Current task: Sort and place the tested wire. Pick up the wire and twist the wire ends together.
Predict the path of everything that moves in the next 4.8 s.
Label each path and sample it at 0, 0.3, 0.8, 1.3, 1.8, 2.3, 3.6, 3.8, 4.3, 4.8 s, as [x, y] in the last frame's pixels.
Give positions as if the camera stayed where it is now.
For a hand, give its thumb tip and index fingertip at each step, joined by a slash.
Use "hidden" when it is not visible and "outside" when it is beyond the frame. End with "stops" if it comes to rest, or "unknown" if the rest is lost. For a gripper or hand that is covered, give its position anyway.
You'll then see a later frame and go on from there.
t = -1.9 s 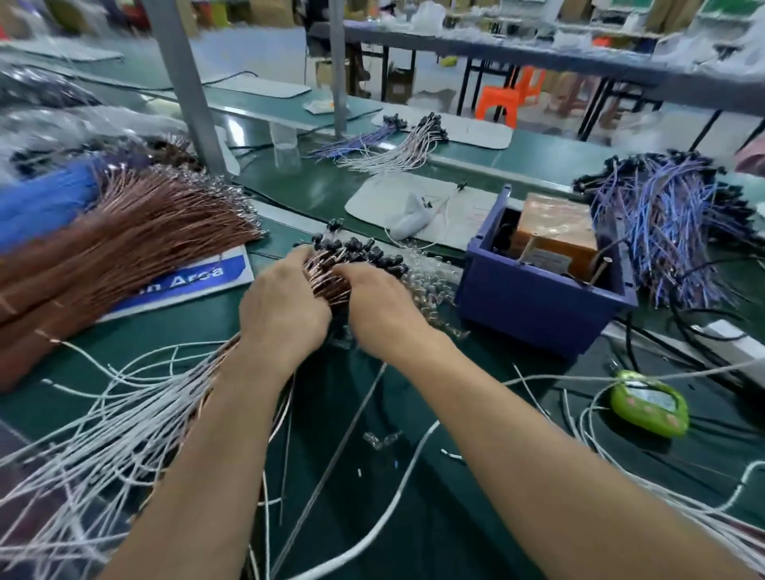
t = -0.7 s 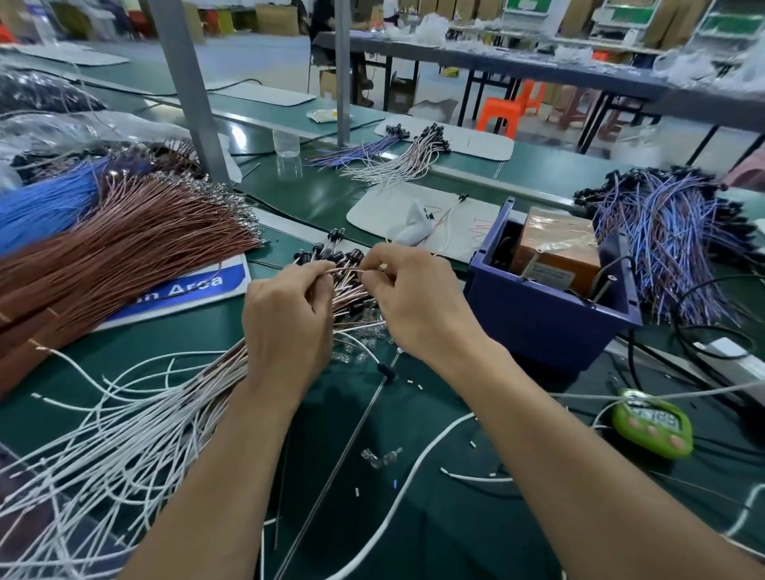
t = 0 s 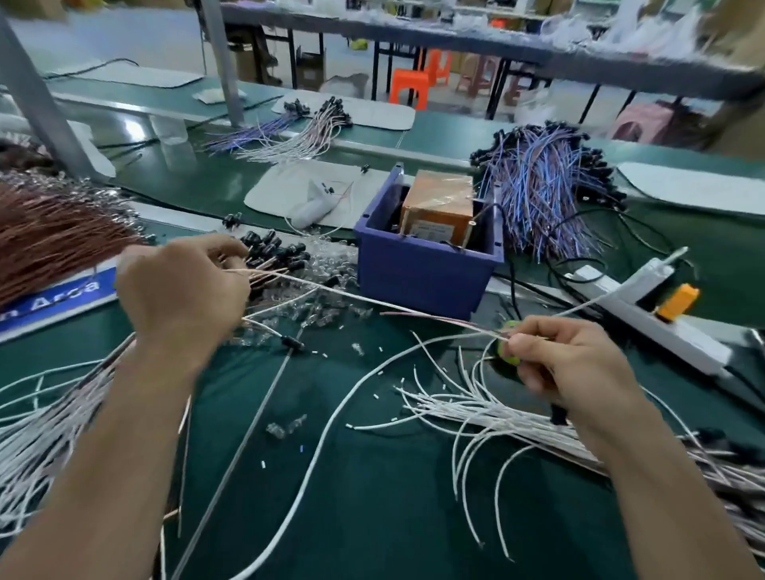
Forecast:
white and brown wire pair with black socket: [377, 303] [448, 307] [507, 302] [464, 377] [465, 349] [465, 376] [461, 350] [487, 344] [464, 339] [469, 349]
left hand: [232, 253]/[241, 245] [317, 283]/[334, 273] [385, 310]/[408, 300] [431, 344]/[444, 349] [435, 318]/[440, 314] [417, 317]/[412, 310] [390, 279]/[396, 284] [393, 244]/[398, 252] [392, 254]/[402, 268] [402, 253]/[418, 268]
right hand: [505, 343]/[502, 357] [557, 346]/[560, 359] [551, 330]/[533, 339] [488, 345]/[475, 352] [464, 324]/[453, 341] [456, 332]/[451, 342] [522, 283]/[513, 288] [547, 248]/[542, 258] [490, 250]/[489, 262] [493, 248]/[496, 261]

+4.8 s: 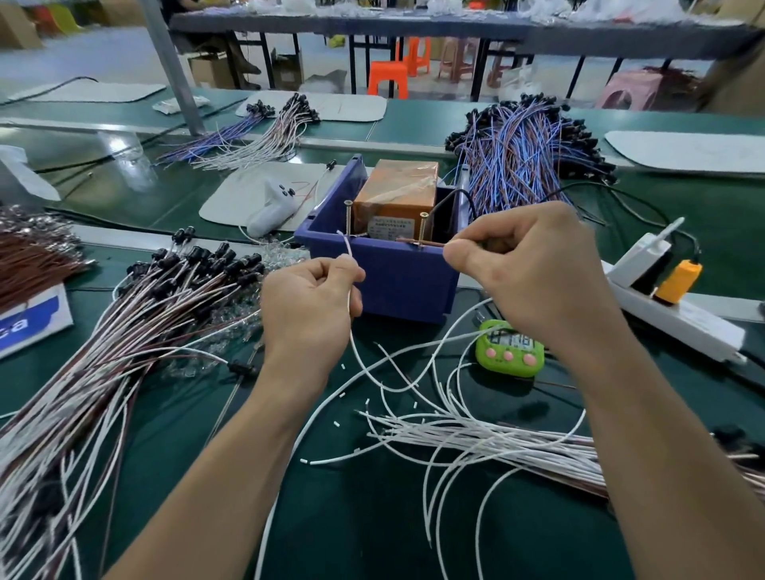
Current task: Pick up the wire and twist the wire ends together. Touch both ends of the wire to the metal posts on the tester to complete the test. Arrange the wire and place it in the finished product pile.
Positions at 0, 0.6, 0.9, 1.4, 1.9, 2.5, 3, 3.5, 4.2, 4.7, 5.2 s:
white and brown wire pair with black socket: [430, 362] [431, 355] [432, 354] [431, 353] [430, 351] [417, 367] [592, 375] [622, 383] [544, 415] [522, 411] hidden
left hand: [348, 257]/[367, 274] [351, 254]/[372, 274] [352, 255]/[371, 276] [354, 255]/[369, 280] [356, 252]/[377, 267] [345, 260]/[343, 276] [399, 260]/[411, 264] [371, 269]/[377, 273] [426, 383]/[432, 381] [435, 355]/[418, 366] [190, 326]/[217, 296]
right hand: [446, 243]/[451, 258] [445, 244]/[452, 260] [452, 239]/[453, 255] [452, 236]/[454, 257] [446, 233]/[447, 255] [441, 286]/[454, 307] [432, 343]/[468, 403] [610, 326]/[577, 399] [572, 423]/[573, 445] [522, 419]/[515, 372] [251, 339]/[205, 316]

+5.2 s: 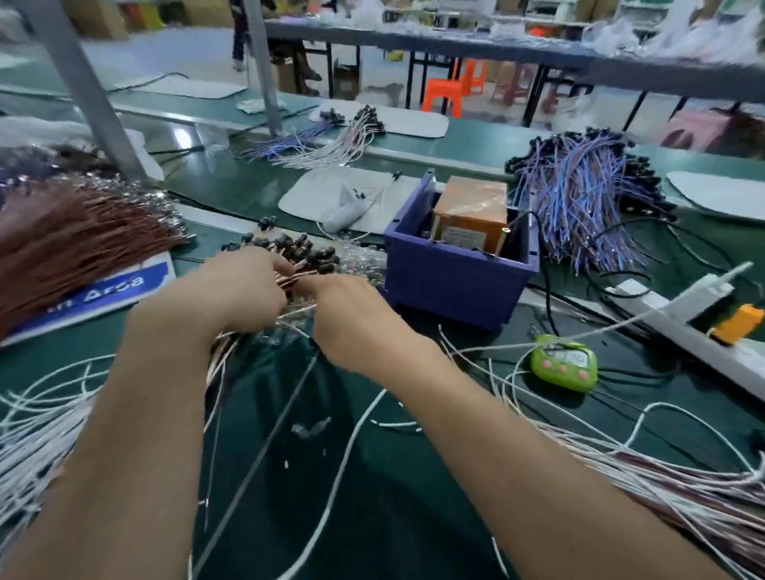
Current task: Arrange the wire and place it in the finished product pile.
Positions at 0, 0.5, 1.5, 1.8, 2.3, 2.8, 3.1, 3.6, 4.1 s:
white and brown wire pair with black socket: hidden hidden [227, 220] [288, 177] [520, 344] [530, 347] [506, 341] [572, 327] [516, 369]
left hand: [279, 300]/[300, 277] [253, 284]/[241, 256] [220, 242]/[237, 250] [204, 237]/[220, 245] [437, 268]/[439, 257] [521, 321]/[530, 326] [495, 333]/[502, 335] [428, 281]/[438, 272] [500, 353]/[523, 357]
right hand: [331, 318]/[292, 292] [275, 267]/[268, 268] [288, 137]/[276, 155] [426, 95]/[407, 72] [572, 438]/[524, 333] [523, 333]/[529, 334] [506, 342]/[512, 359] [574, 337]/[577, 347] [515, 332]/[506, 341]

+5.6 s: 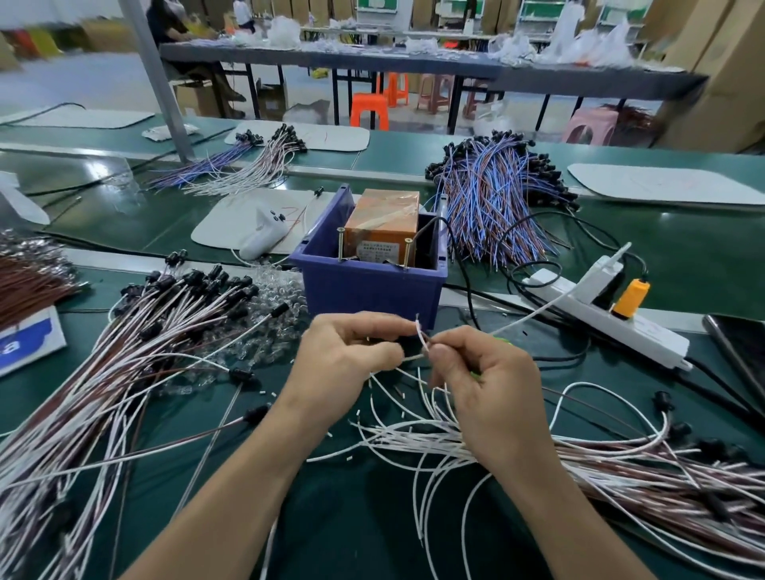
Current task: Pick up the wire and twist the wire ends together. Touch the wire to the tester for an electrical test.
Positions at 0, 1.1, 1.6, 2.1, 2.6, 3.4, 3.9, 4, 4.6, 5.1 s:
white and brown wire pair with black socket: [421, 383] [420, 371] [403, 368] [410, 370] [419, 381] [409, 392] [383, 390] [377, 390] [483, 380] [527, 428]
left hand: [399, 357]/[420, 328] [321, 279]/[329, 285] [327, 277]/[334, 275] [329, 270]/[340, 262] [329, 272]/[340, 269] [358, 267]/[352, 285] [402, 248]/[396, 263] [390, 241]/[384, 251] [316, 275]/[307, 279] [401, 372]/[397, 346]
right hand: [434, 346]/[423, 358] [447, 274]/[439, 272] [441, 267]/[434, 276] [442, 265]/[437, 276] [446, 261]/[440, 275] [431, 279]/[432, 296] [421, 338]/[420, 349] [426, 345]/[436, 363] [597, 395]/[583, 395] [537, 444]/[535, 458]

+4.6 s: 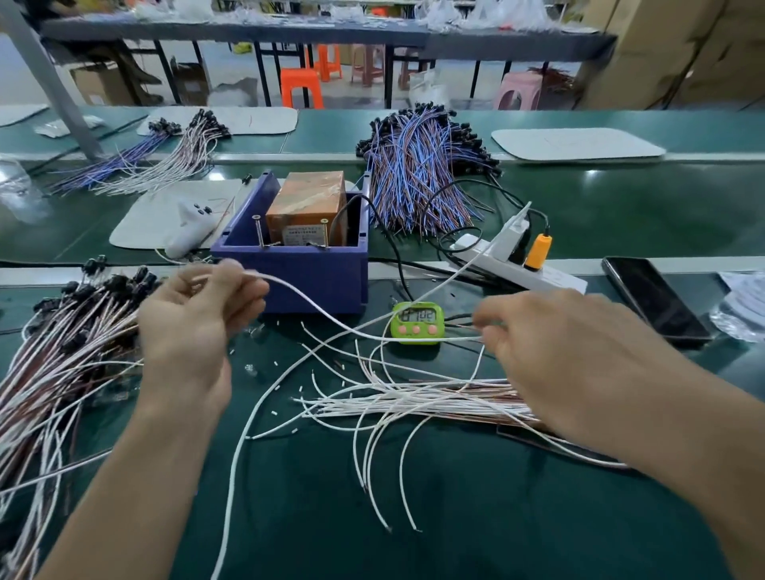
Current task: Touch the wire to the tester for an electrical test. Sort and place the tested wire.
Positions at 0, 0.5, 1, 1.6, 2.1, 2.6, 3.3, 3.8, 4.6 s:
white and brown wire pair with black socket: [400, 340] [450, 376] [427, 372] hidden hidden hidden hidden hidden hidden
white and brown wire pair with black socket: [54, 472] [54, 472] [54, 472] [54, 472] [54, 472] [52, 472] [14, 337] [319, 353] [360, 341]
left hand: [237, 264]/[227, 269] [334, 345]/[328, 322] [380, 369]/[392, 361] [304, 301]/[292, 271] [104, 359]/[116, 328] [121, 403]/[126, 387] [67, 369]/[81, 343] [274, 341]/[274, 342] [363, 340]/[354, 301]
right hand: [493, 337]/[483, 339] [461, 388]/[460, 401] [439, 410]/[437, 372] [390, 382]/[391, 339] [180, 351]/[128, 352] [166, 402]/[156, 407] [211, 278]/[200, 291] [432, 382]/[383, 353] [382, 363]/[367, 352]

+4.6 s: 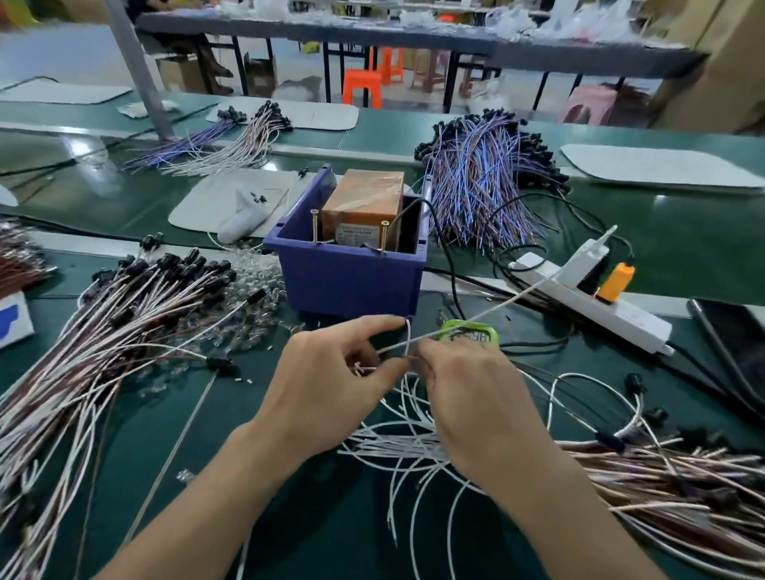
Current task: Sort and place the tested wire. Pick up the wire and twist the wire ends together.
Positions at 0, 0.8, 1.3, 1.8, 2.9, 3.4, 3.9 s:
white and brown wire pair with black socket: [412, 365] [412, 376] [449, 334] [436, 319] [388, 376] [406, 388] [411, 391]
left hand: [411, 361]/[405, 315] [389, 341]/[387, 344] [354, 342]/[362, 334] [338, 318]/[336, 307] [321, 312]/[348, 306] [387, 345]/[396, 351] [391, 348]/[402, 344]
right hand: [425, 386]/[410, 372] [420, 362]/[415, 373] [469, 333]/[468, 346] [470, 334]/[468, 350] [426, 367]/[430, 383] [417, 361]/[421, 344] [422, 355]/[425, 353]

